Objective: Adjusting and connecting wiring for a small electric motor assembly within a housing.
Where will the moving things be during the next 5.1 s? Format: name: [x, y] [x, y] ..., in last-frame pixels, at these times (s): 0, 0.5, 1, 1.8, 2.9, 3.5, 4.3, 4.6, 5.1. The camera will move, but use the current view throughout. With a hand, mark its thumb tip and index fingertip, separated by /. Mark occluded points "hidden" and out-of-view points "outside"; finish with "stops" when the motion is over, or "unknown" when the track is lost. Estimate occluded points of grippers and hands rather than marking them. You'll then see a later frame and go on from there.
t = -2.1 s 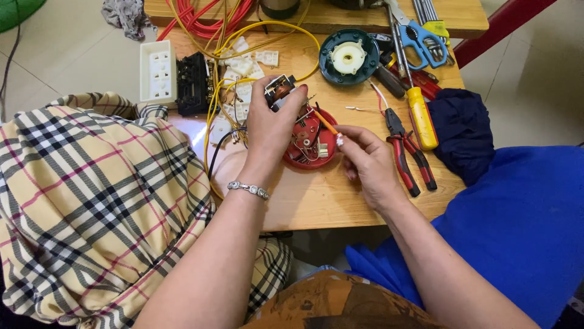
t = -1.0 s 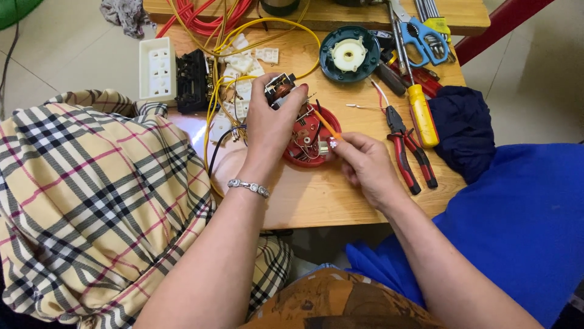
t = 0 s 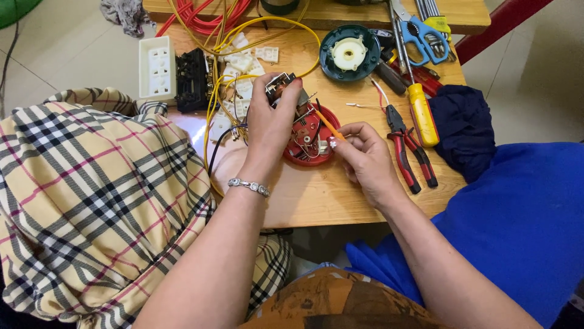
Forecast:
small orange screwdriver: [332, 129] [328, 125] [329, 127] [328, 129] [326, 128] [328, 128] [352, 135] stops
grey motor stator with copper coils: [291, 96] [291, 94] [292, 96] [291, 96] [293, 98] [295, 99] [313, 112] stops
motor end bracket with black brush holders: [278, 84] [279, 82] [280, 83] [279, 83] [282, 84] [285, 85] [314, 98] stops
left hand: [301, 81]/[281, 73] [302, 82]/[282, 74] [302, 83]/[284, 75] [301, 82]/[281, 74] [304, 85]/[286, 76] [307, 86]/[289, 76] [332, 112]/[319, 88] stops

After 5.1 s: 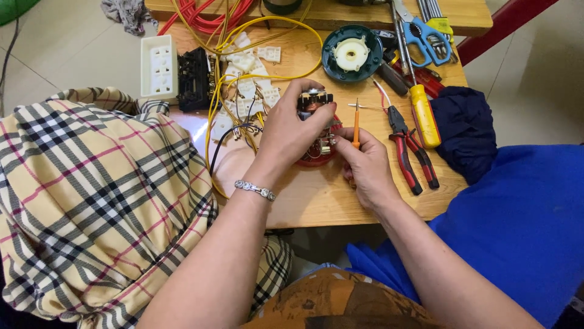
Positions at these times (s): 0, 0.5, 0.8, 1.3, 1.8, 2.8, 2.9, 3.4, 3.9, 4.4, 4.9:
grey motor stator with copper coils: [314, 111] [309, 111] [311, 110] [311, 108] [306, 101] [332, 112] [334, 114] [334, 123] stops
motor rotor with metal bracket: hidden [321, 130] [323, 129] [323, 128] [314, 119] hidden hidden [351, 127] [349, 129] [339, 138] [337, 135]
motor end bracket with black brush holders: [315, 97] [308, 96] [312, 93] [312, 92] [298, 86] [326, 95] [328, 98] [334, 103] [334, 105] [321, 110] [317, 110]
left hand: [333, 109]/[322, 87] [332, 102]/[309, 86] [339, 102]/[315, 86] [334, 96]/[315, 85] [319, 84]/[299, 79] [340, 103]/[324, 88] [344, 107]/[327, 90] [335, 98]/[335, 95] [335, 97]/[334, 99] [349, 114]/[336, 103] [335, 106]/[326, 107]
right hand: [333, 140]/[335, 136] [329, 142]/[333, 138] [332, 139]/[335, 136] [332, 139]/[335, 135] [327, 142]/[329, 140] [336, 129]/[337, 118] [337, 133]/[340, 124] [331, 137]/[340, 122] [329, 139]/[335, 124] [320, 151]/[340, 127] [319, 150]/[334, 119]

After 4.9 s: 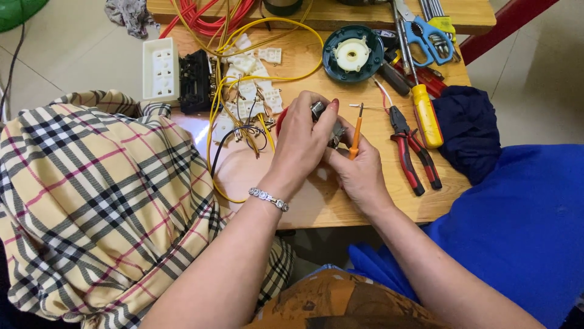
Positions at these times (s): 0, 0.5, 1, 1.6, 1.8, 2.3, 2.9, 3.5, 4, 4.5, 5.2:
small orange screwdriver: [355, 143] [357, 141] [364, 134] [363, 129] [367, 129] [367, 130] [369, 132] [363, 128] [362, 138] [356, 137] [361, 130]
grey motor stator with copper coils: [331, 124] [331, 126] [314, 113] [327, 116] [337, 117] [334, 120] [336, 116] [336, 113] [332, 116] [330, 117] [314, 114]
motor rotor with metal bracket: [338, 134] [337, 133] [327, 122] hidden hidden hidden hidden hidden [344, 119] [341, 119] [332, 118]
left hand: [336, 105]/[327, 106] [334, 103]/[326, 107] [304, 79]/[316, 98] [325, 85]/[326, 99] [304, 76]/[335, 94] [304, 71]/[331, 88] [329, 84]/[330, 97] [326, 85]/[327, 95] [341, 96]/[329, 96] [333, 94]/[325, 102] [298, 83]/[318, 96]
right hand: [320, 149]/[335, 119] [319, 149]/[335, 118] [325, 135]/[340, 109] [335, 120]/[339, 111] [341, 120]/[342, 109] [336, 133]/[344, 106] [336, 129]/[345, 108] [343, 119]/[349, 97] [333, 134]/[353, 100] [329, 135]/[347, 97] [331, 130]/[341, 108]

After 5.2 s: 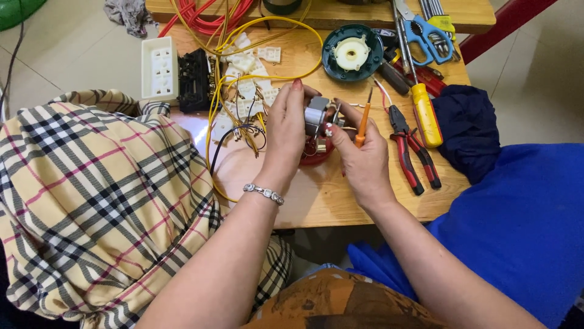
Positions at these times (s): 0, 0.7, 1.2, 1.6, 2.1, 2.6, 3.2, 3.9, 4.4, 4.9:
small orange screwdriver: [362, 129] [365, 129] [366, 129] [368, 130] [368, 131] [372, 133] [374, 131] [394, 131] [395, 127] [400, 120]
grey motor stator with copper coils: [315, 113] [318, 113] [319, 116] [318, 116] [318, 117] [324, 117] [325, 118] [352, 110] [352, 108] [360, 102]
motor rotor with metal bracket: [333, 117] [334, 121] [334, 124] [333, 124] [332, 126] [338, 124] [337, 127] [357, 121] [359, 120] [366, 113]
motor end bracket with black brush holders: hidden hidden hidden hidden [306, 101] [313, 100] [286, 93] [294, 97] [291, 83] [304, 70]
left hand: [299, 82]/[319, 94] [299, 80]/[321, 88] [297, 78]/[327, 92] [290, 75]/[325, 96] [286, 72]/[321, 91] [303, 76]/[326, 90] [256, 69]/[294, 75] [296, 106]/[311, 75] [298, 89]/[297, 69] [300, 66]/[295, 61]
right hand: [331, 129]/[341, 107] [325, 129]/[342, 106] [324, 132]/[342, 112] [326, 133]/[342, 112] [334, 139]/[342, 116] [339, 135]/[347, 115] [341, 134]/[347, 115] [364, 120]/[371, 115] [362, 118]/[371, 113] [369, 109]/[375, 107]

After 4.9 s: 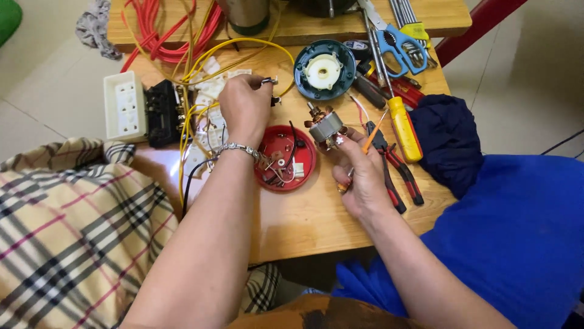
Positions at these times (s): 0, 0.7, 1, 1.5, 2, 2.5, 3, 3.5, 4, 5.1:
small orange screwdriver: [369, 143] [367, 141] [364, 149] [347, 152] [338, 148] [343, 146] [330, 149] [329, 148] [326, 142] [347, 144]
grey motor stator with copper coils: [326, 127] [324, 128] [317, 135] [295, 143] [284, 135] [275, 134] [289, 136] [292, 135] [298, 142] [293, 140]
motor rotor with metal bracket: [334, 138] [330, 138] [324, 150] [297, 159] [285, 150] [281, 142] [292, 142] [295, 141] [293, 137] [300, 150]
left hand: [266, 86]/[262, 81] [259, 85]/[257, 72] [273, 115]/[273, 109] [294, 124]/[298, 151] [276, 113]/[292, 139] [241, 106]/[285, 128] [271, 114]/[294, 131] [277, 112]/[292, 126] [289, 118]/[291, 137] [291, 122]/[292, 118]
right hand: [335, 135]/[343, 129] [341, 140]/[342, 129] [329, 147]/[339, 132] [306, 157]/[320, 132] [292, 150]/[307, 124] [315, 137]/[314, 123] [289, 151]/[313, 117] [293, 143]/[310, 111] [308, 139]/[305, 115] [309, 145]/[317, 128]

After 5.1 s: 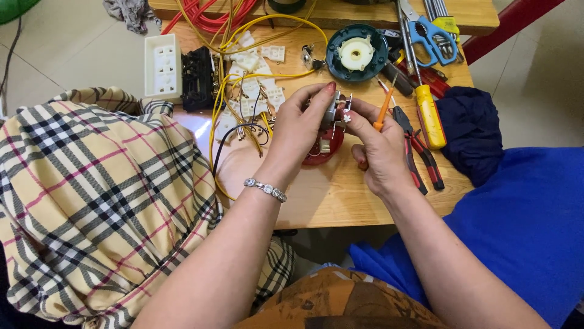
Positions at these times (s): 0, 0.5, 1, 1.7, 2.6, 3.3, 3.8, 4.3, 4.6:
small orange screwdriver: [381, 117] [387, 116] [409, 109] [415, 84] [406, 65] [401, 74] [361, 84] [364, 82] [369, 60]
grey motor stator with copper coils: [328, 109] [320, 106] [307, 96] [311, 87] [308, 83] [306, 78] [310, 85] [322, 83] [337, 83]
motor rotor with metal bracket: [343, 111] [340, 109] [358, 99] [374, 88] [367, 69] [368, 74] [368, 74] [368, 74] hidden
left hand: [332, 88]/[328, 88] [319, 81]/[313, 86] [295, 69]/[301, 83] [302, 60]/[307, 79] [315, 73]/[313, 80] [274, 60]/[311, 79] [292, 60]/[312, 78] [331, 75]/[308, 67] [310, 73]/[290, 65]
right hand: [345, 113]/[351, 101] [351, 110]/[354, 101] [376, 100]/[375, 98] [389, 87]/[391, 83] [386, 71]/[392, 62] [382, 78]/[383, 66] [334, 81]/[330, 82] [329, 89]/[335, 87] [354, 78]/[357, 78]

